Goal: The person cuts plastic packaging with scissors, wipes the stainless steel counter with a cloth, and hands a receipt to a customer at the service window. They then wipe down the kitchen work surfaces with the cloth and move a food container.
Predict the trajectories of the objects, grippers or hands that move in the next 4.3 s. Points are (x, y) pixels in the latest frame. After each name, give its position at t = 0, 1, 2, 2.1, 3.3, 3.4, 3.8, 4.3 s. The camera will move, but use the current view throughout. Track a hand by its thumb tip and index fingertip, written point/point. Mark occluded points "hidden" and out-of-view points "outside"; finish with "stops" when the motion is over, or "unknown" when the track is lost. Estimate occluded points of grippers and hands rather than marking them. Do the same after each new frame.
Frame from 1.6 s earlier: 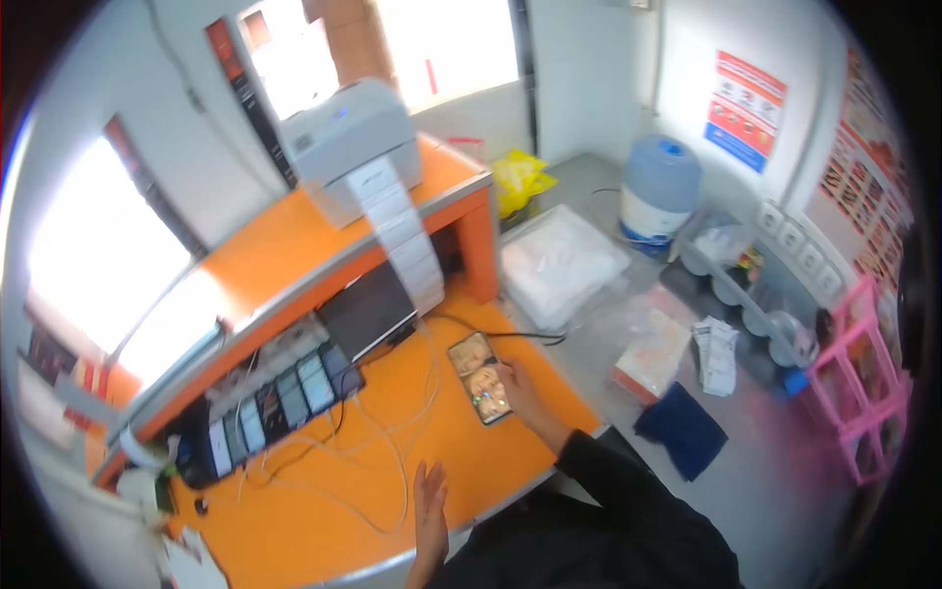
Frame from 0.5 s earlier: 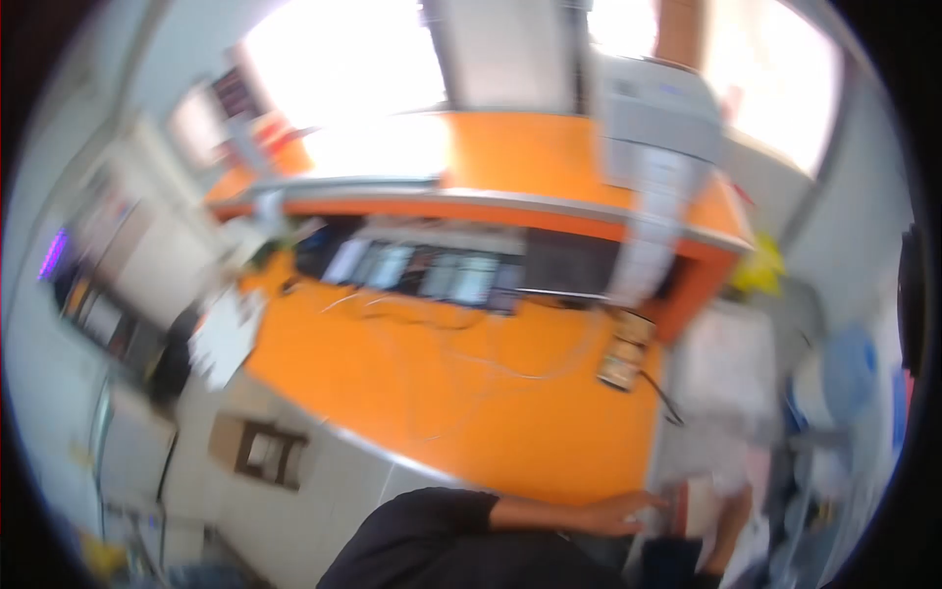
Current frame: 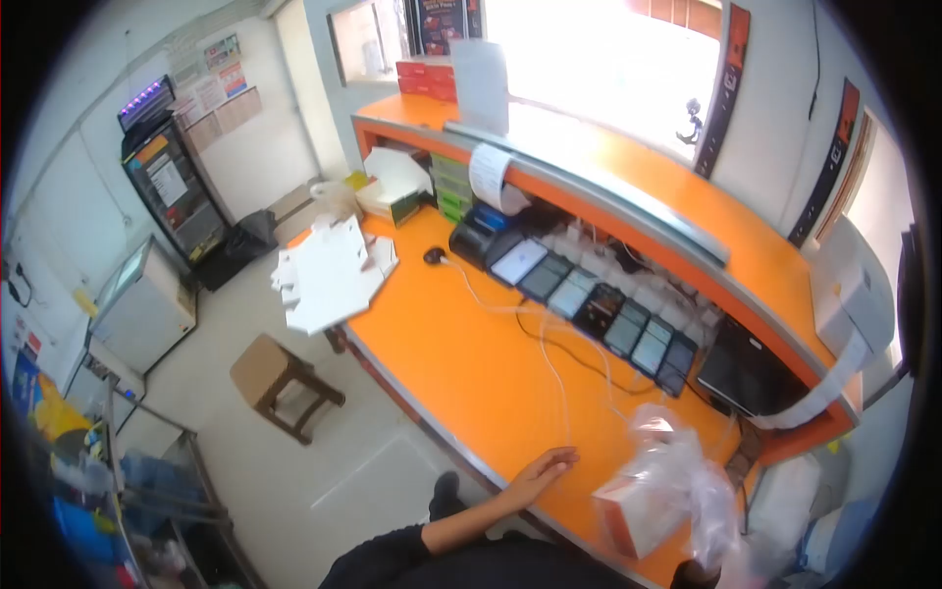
clear plastic bag of orange-and-white paper packs: (655, 498) (453, 297) (413, 217) (420, 212) hidden hidden hidden hidden
left hand: (562, 464)/(573, 450) (367, 292)/(411, 290) (377, 200)/(375, 198) (378, 202)/(376, 199) (562, 524)/(579, 524) (608, 554)/(626, 554) (759, 548)/(782, 530) (766, 528)/(785, 501)
right hand: (692, 476)/(689, 470) (466, 266)/(468, 262) (413, 199)/(418, 194) (415, 201)/(417, 195) outside outside outside unknown

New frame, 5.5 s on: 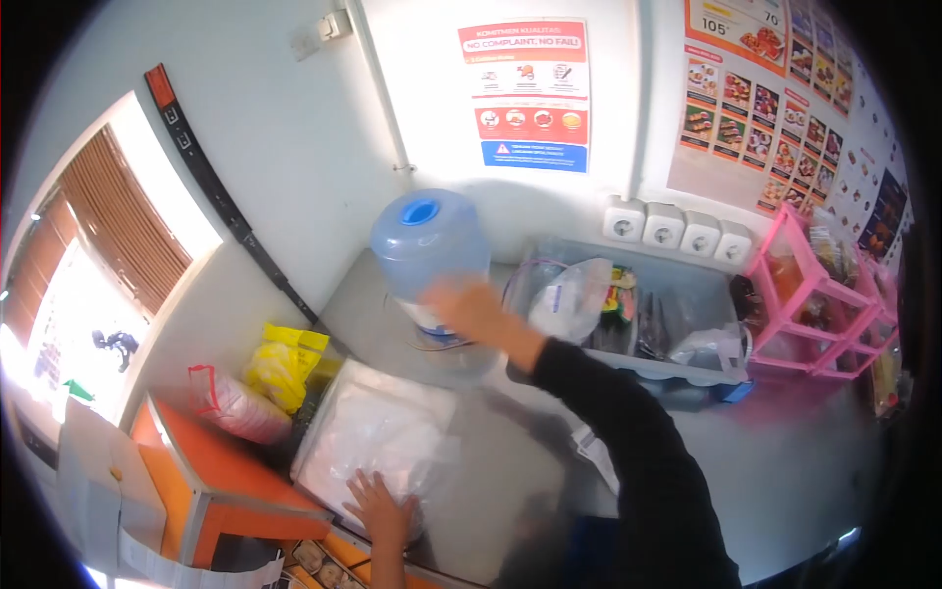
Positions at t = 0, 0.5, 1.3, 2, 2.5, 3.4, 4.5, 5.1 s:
dark blue cloth: (592, 548) (592, 548) (592, 548) (592, 548) (602, 556) (431, 359) (439, 446) outside
flat pack of white plastic bags: (375, 442) (375, 442) (375, 442) (375, 442) (375, 442) (368, 438) (338, 428) (374, 447)
thin gray power cord: hidden hidden (298, 395) (325, 413) stops
left hand: (414, 500)/(373, 475) (413, 498)/(374, 472) (412, 499)/(374, 474) (415, 506)/(382, 478) (416, 510)/(394, 487) (347, 455)/(344, 459) (301, 431)/(297, 431) (355, 448)/(349, 449)
right hand: (438, 304)/(436, 298) (622, 280)/(620, 279) (236, 373)/(235, 350) (661, 475)/(669, 463) (601, 543)/(596, 518) (421, 368)/(402, 353) (441, 467)/(415, 461) outside

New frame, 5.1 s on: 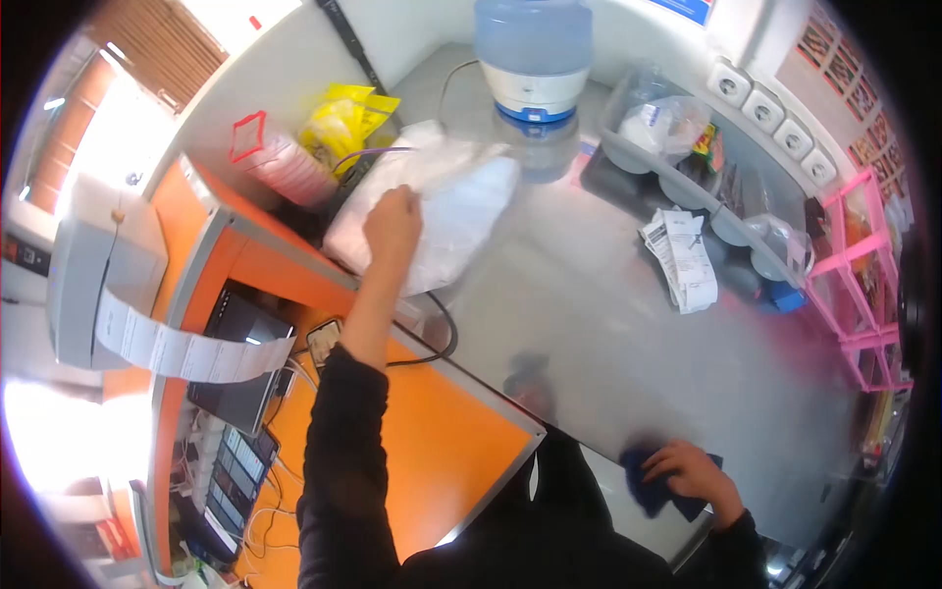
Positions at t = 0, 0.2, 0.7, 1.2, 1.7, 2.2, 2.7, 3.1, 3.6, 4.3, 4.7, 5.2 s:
dark blue cloth: (665, 476) (605, 350) (480, 334) (558, 383) (533, 355) (650, 414) (656, 403) (617, 218) (720, 478) (709, 398) stops
stack of receipts on a spike: (680, 258) (680, 258) (680, 258) (680, 258) (680, 258) (680, 258) (623, 258) (562, 326) (595, 305) (625, 287) stops
clear bag of white powder: (662, 128) (662, 128) (662, 128) (662, 128) (662, 128) (662, 128) (662, 128) (662, 128) (662, 128) (662, 128) (669, 125) (635, 116)
left hand: (416, 197)/(407, 200) (406, 193)/(396, 200) (392, 183)/(389, 190) (476, 317)/(453, 276) (479, 420)/(443, 380) (599, 326)/(591, 285) (625, 236)/(618, 236) (561, 307)/(564, 305) (603, 281)/(607, 282) (685, 182)/(691, 169) (692, 131)/(680, 115) (649, 80)/(643, 85)
right hand: (675, 485)/(648, 484) (604, 369)/(593, 334) (454, 338)/(445, 336) (556, 412)/(526, 406) (523, 379)/(501, 351) (652, 427)/(649, 400) (655, 423)/(664, 385) (627, 213)/(633, 189) (724, 469)/(742, 459) (768, 257)/(760, 251) (722, 145)/(723, 149) (666, 89)/(676, 69)

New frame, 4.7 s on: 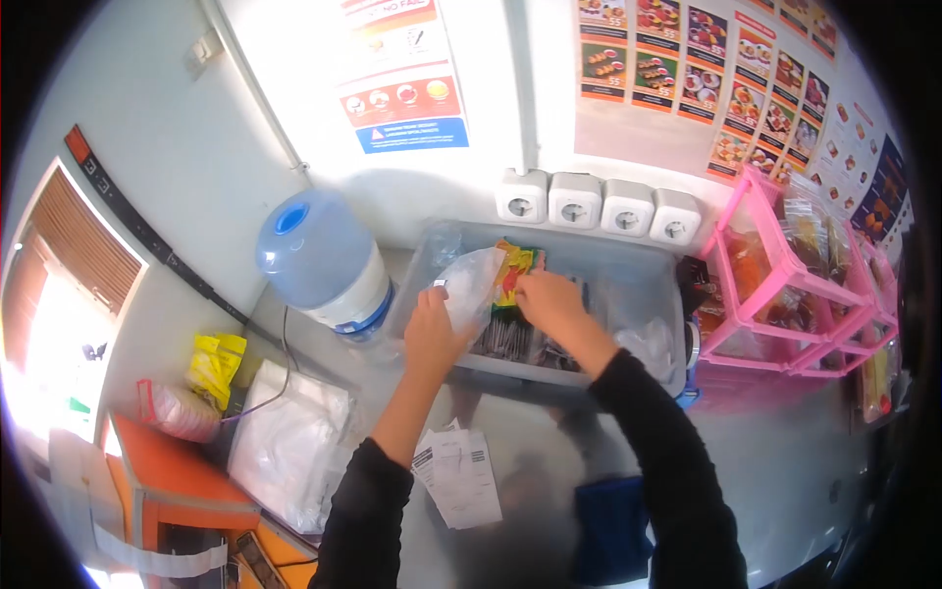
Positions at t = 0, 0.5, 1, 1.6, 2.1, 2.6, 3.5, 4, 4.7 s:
clear bag of white powder: (465, 290) (426, 300) (378, 274) (293, 487) (326, 547) (438, 566) (444, 550) (477, 544) (687, 537)
left hand: (464, 311)/(442, 301) (394, 283)/(395, 287) (358, 301)/(340, 280) (246, 527)/(231, 510) (298, 557)/(301, 550) (434, 579)/(433, 573) (442, 575)/(447, 571) (465, 568)/(467, 565) (708, 573)/(703, 562)
right hand: (517, 296)/(525, 296) (423, 275)/(429, 243) (354, 233)/(359, 223) (238, 474)/(247, 458) outside/(288, 563) (687, 315)/(687, 316) (677, 291)/(680, 279) (684, 299)/(686, 293) (834, 501)/(836, 489)

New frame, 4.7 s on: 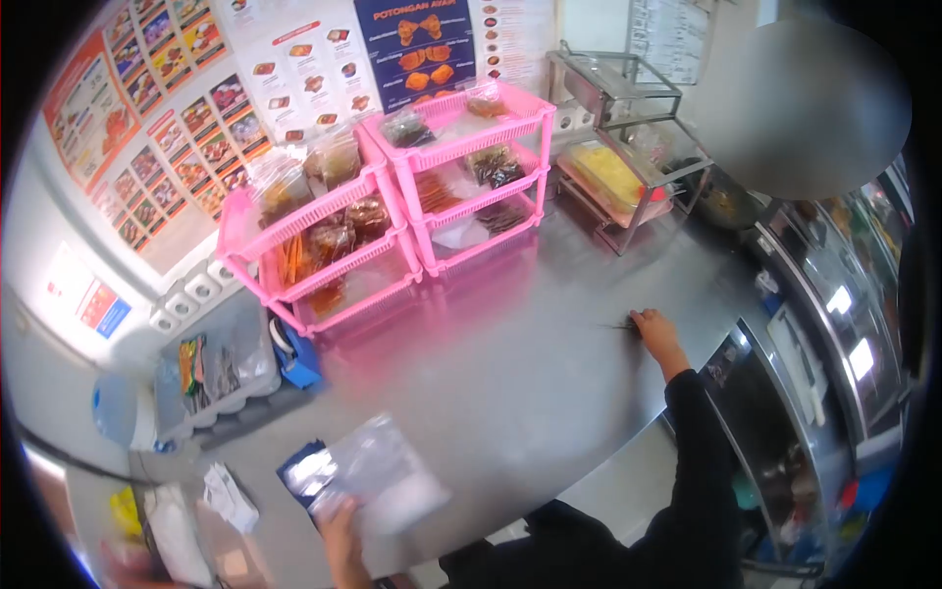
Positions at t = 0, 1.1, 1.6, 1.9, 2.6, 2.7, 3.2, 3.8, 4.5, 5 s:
clear bag of white powder: (380, 474) (423, 487) (420, 489) (422, 489) (423, 491) (422, 492) (427, 491) (415, 496) (415, 500) (407, 493)
black-handled scissors: (629, 324) (450, 431) (452, 437) (449, 443) (448, 448) (448, 446) (450, 454) (425, 467) (401, 495) (387, 415)
strip of clear plastic: hidden hidden hidden hidden hidden hidden hidden hidden (407, 460) (306, 490)
left hand: (347, 502)/(345, 494) (418, 456)/(404, 437) (422, 450)/(409, 438) (428, 450)/(421, 440) (424, 452)/(419, 444) (426, 455)/(420, 445) (442, 460)/(438, 451) (396, 490)/(393, 481) (393, 484)/(384, 468) (291, 484)/(283, 476)
right hand: (646, 327)/(634, 316) (444, 458)/(433, 428) (483, 447)/(455, 421) (479, 449)/(452, 428) (480, 462)/(450, 433) (479, 460)/(450, 433) (463, 471)/(440, 439) (442, 485)/(411, 462) (409, 516)/(370, 507) (375, 437)/(368, 429)

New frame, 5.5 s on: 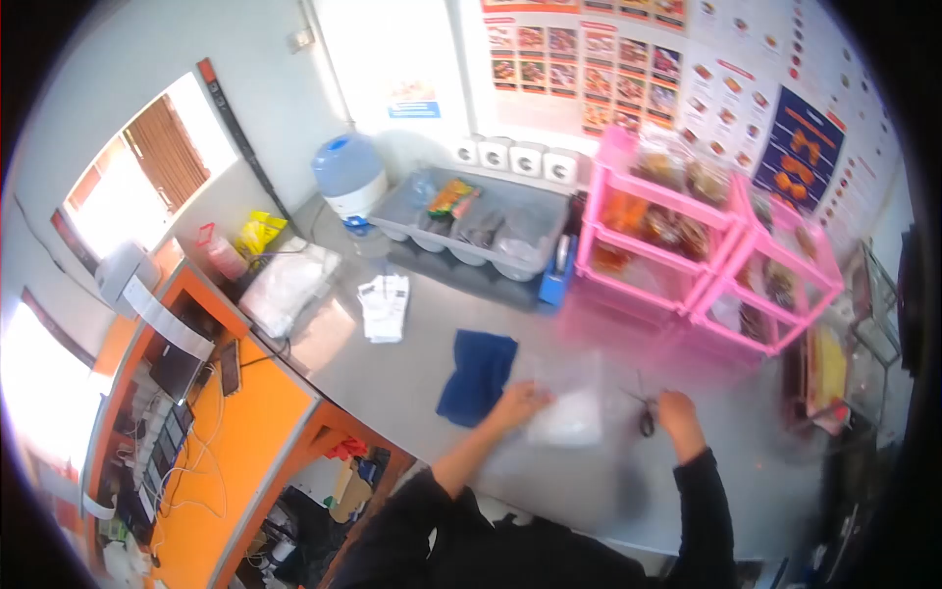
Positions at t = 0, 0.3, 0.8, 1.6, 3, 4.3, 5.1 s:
clear bag of white powder: (567, 411) (518, 369) (429, 193) (450, 186) (404, 259) (411, 321) (418, 294)
left hand: (550, 398)/(547, 399) (519, 372)/(519, 352) (413, 176)/(406, 171) (424, 172)/(427, 172) (417, 274)/(410, 276) (405, 324)/(399, 331) (398, 314)/(402, 305)
right hand: (655, 418)/(661, 396) (552, 377)/(561, 366) (444, 191)/(451, 197) (463, 181)/(467, 185) (446, 265)/(444, 259) (465, 318)/(454, 320) (474, 299)/(479, 296)

